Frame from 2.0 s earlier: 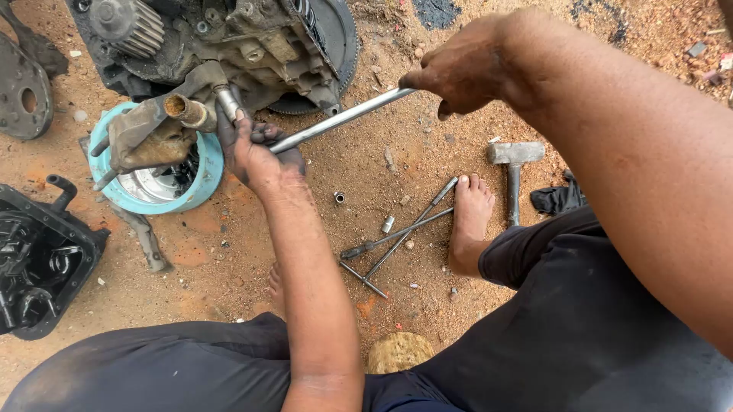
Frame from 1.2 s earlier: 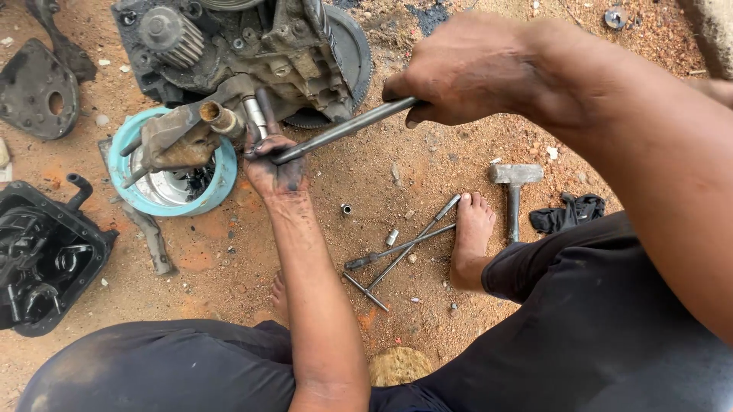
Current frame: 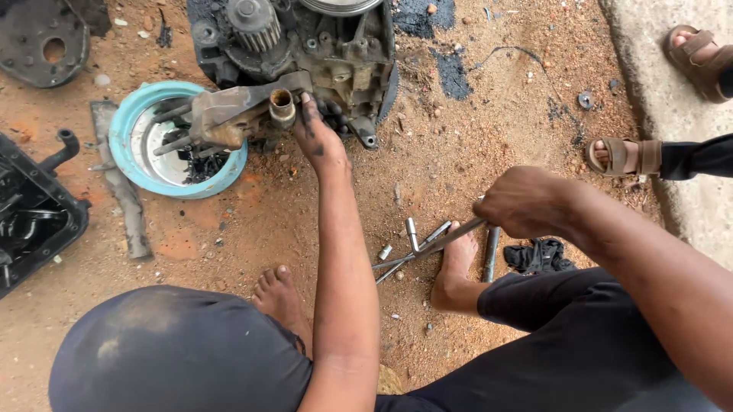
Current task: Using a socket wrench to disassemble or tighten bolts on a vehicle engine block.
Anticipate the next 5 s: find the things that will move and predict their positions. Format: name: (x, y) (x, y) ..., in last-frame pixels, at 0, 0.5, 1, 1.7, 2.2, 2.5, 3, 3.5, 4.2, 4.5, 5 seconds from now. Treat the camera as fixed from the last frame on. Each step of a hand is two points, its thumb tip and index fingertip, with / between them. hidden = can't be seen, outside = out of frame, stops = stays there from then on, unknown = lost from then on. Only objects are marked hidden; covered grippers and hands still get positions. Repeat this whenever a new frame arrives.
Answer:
L-shaped steel socket wrench: (441, 243) (405, 203) (426, 217) (455, 235) (464, 237) stops
chrome socket: (410, 225) (381, 188) (399, 201) (425, 218) (436, 220) (438, 217) (440, 221) (435, 222) stops
left hand: (303, 95)/(323, 103) (380, 212)/(386, 218) (411, 158)/(421, 169) (324, 100)/(335, 104) (325, 100)/(344, 99) (329, 94)/(348, 100) (326, 99)/(345, 102) (315, 97)/(336, 102) (311, 92)/(341, 96) (318, 97)/(335, 98) (316, 93)/(335, 95)
right hand: (487, 216)/(505, 214) (435, 187)/(438, 186) (432, 167)/(435, 160) (489, 225)/(504, 215) (504, 219)/(517, 215) (507, 222)/(519, 215) (505, 224)/(518, 216) (500, 228)/(512, 218) stops

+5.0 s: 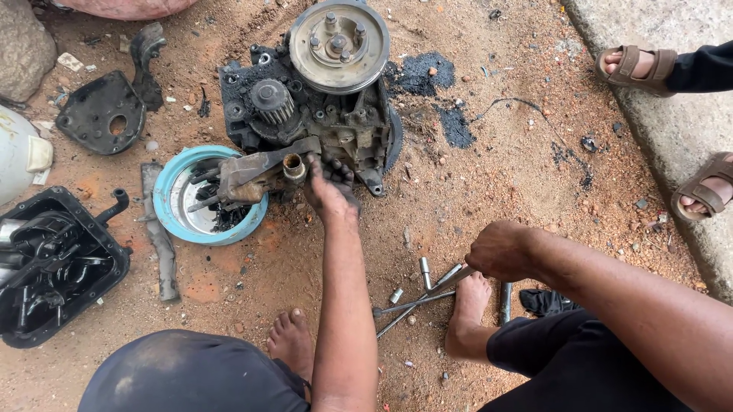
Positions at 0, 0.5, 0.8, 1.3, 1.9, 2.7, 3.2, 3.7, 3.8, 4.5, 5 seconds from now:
L-shaped steel socket wrench: (450, 282) (449, 282) (449, 282) (449, 282) (449, 280) (463, 291) (441, 268) (450, 270) (457, 283) stops
cast metal engine mount bracket: (250, 173) (250, 173) (250, 173) (250, 173) (250, 173) (250, 173) (284, 191) (272, 194) (269, 194) (283, 198) (277, 201)
chrome socket: (424, 264) (424, 264) (424, 264) (424, 266) (432, 271) (444, 280) (400, 254) (399, 244) (404, 256) stops
dark greasy bolt: hidden hidden hidden (310, 159) (440, 182) (443, 91) hidden hidden hidden hidden hidden
dark greasy bolt: hidden hidden hidden hidden hidden hidden hidden hidden hidden (334, 188) (342, 225)
left hand: (309, 158)/(326, 158) (306, 158)/(326, 158) (311, 159)/(331, 157) (305, 158)/(329, 159) (425, 173)/(455, 180) (451, 87)/(442, 49) (258, 220)/(238, 203) (270, 221)/(247, 188) (270, 222)/(244, 183) (296, 220)/(279, 193) (264, 222)/(259, 195)
right hand: (481, 271)/(494, 262) (483, 272)/(493, 262) (482, 272)/(493, 261) (481, 273)/(491, 263) (483, 271)/(490, 261) (472, 263)/(487, 254) (470, 250)/(469, 249) (448, 258)/(447, 251) (415, 240)/(413, 231) (334, 189)/(336, 185) (332, 241)/(342, 237)

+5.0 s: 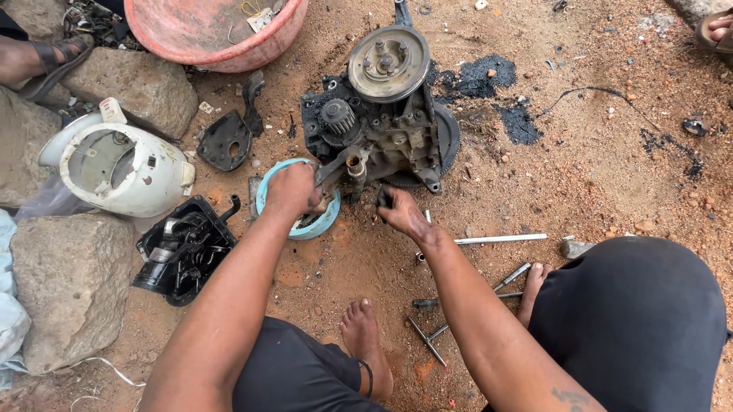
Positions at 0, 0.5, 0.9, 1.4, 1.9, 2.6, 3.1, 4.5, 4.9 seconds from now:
cast metal engine mount bracket: (328, 179) (270, 191) (246, 238) (207, 215) (178, 158) (212, 133) stops
chrome socket: (427, 214) (427, 214) (427, 214) (427, 214) (427, 214) (427, 214) (427, 214) (435, 232) (417, 238)
dark greasy bolt: (381, 198) (347, 201) hidden hidden hidden hidden hidden hidden hidden
left hand: (314, 191)/(310, 171) (255, 196)/(251, 188) (227, 248)/(232, 233) (191, 220)/(195, 212) (131, 140)/(93, 123) (212, 189)/(203, 176) (238, 182)/(226, 161) (397, 258)/(391, 255) (405, 203)/(427, 202)
right hand: (373, 211)/(382, 208) (351, 228)/(343, 205) (399, 288)/(393, 286) (414, 311)/(411, 306) (408, 311)/(405, 307) (410, 309)/(410, 306) (447, 262)/(452, 266) (452, 236)/(449, 233) (449, 252)/(459, 240)

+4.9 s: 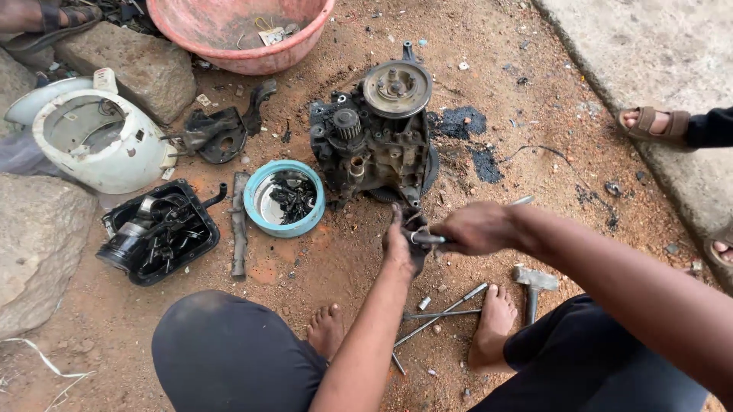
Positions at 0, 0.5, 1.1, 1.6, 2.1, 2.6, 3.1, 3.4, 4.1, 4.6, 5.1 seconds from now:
L-shaped steel socket wrench: (458, 230) (460, 238) (445, 276) (482, 243) (496, 246) (505, 233) (480, 213) (474, 189) (475, 186) (471, 197) (449, 201)
chrome socket: (410, 235) (399, 230) (376, 239) (364, 244) (378, 244) stops
chrome socket: (406, 259) (406, 259) (406, 259) (406, 259) (406, 259) (409, 250) (428, 208) (434, 190) (445, 178) (436, 180) (413, 189)
left hand: (394, 210)/(414, 211) (384, 215)/(395, 217) (339, 226)/(348, 236) (365, 250)/(366, 237) (375, 265)/(377, 235) (389, 266)/(389, 254) (398, 217)/(400, 208) (404, 204)/(409, 194) (414, 199)/(418, 188) (422, 198)/(425, 188) (386, 185)/(402, 193)
right hand: (436, 251)/(443, 244) (416, 267)/(432, 254) (424, 328)/(432, 314) (467, 306)/(478, 291) (460, 317)/(469, 297) (457, 296)/(474, 278) (437, 253)/(453, 240) (444, 218)/(455, 207) (443, 219)/(448, 213) (448, 220)/(444, 222) (423, 228)/(422, 213)

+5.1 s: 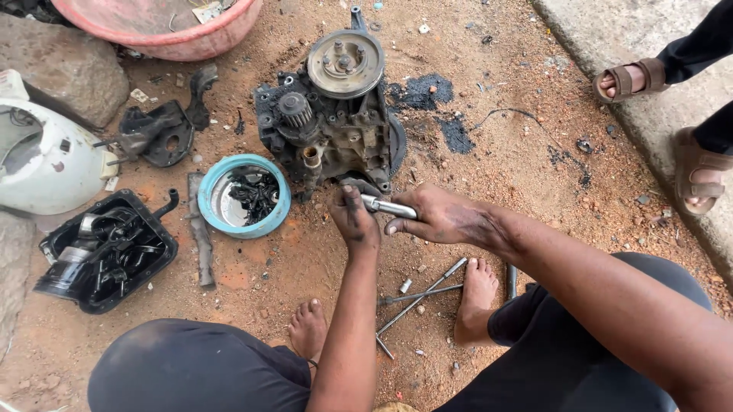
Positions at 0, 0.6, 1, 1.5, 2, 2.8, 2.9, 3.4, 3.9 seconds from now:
L-shaped steel socket wrench: (410, 212) (415, 215) (436, 183) (390, 207) (370, 193) (369, 193) (373, 191) (383, 182) (382, 164)
chrome socket: (369, 203) (379, 203) (385, 183) (339, 178) (321, 164) (313, 161) (312, 161) (310, 163) (306, 165)
left hand: (349, 184)/(368, 190) (359, 187)/(385, 199) (386, 181)/(398, 180) (341, 180)/(356, 175) (346, 177)/(330, 168) (328, 179)/(328, 176) (326, 179)/(327, 174) (323, 179)/(326, 171) (328, 175)/(330, 162)
right hand: (392, 228)/(391, 210) (403, 232)/(404, 222) (400, 207)/(399, 186) (401, 218)/(410, 207) (378, 201)/(385, 195) (404, 196)/(412, 193) (415, 189)/(418, 185) (433, 174)/(442, 170) (429, 146)/(419, 137)

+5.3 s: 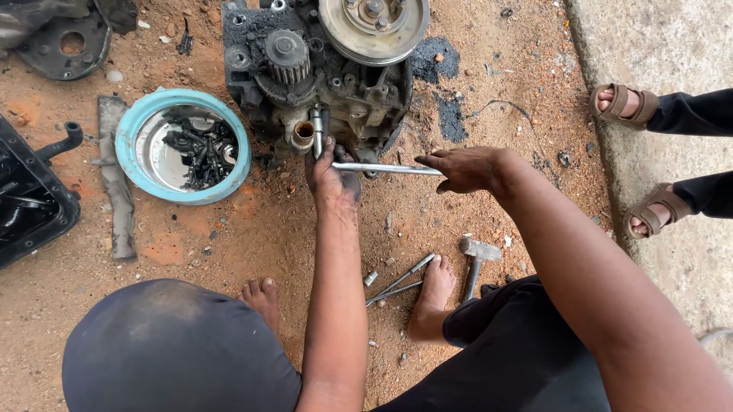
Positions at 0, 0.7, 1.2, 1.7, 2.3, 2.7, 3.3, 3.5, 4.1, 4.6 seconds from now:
L-shaped steel socket wrench: (378, 167) (392, 153) (398, 154) (386, 164) (390, 162) (395, 155) (401, 148) (404, 147) (406, 143) (405, 141)
left hand: (328, 141)/(321, 134) (320, 139)/(325, 135) (320, 144)/(329, 131) (327, 139)/(323, 134) (318, 139)/(323, 136) stops
right hand: (435, 193)/(415, 157) (460, 157)/(455, 144) (461, 157)/(456, 141) (449, 185)/(432, 165) (461, 175)/(460, 167) (469, 165)/(475, 153) (479, 154)/(477, 132) (484, 150)/(475, 127) (492, 140)/(468, 107) (479, 133)/(462, 95)

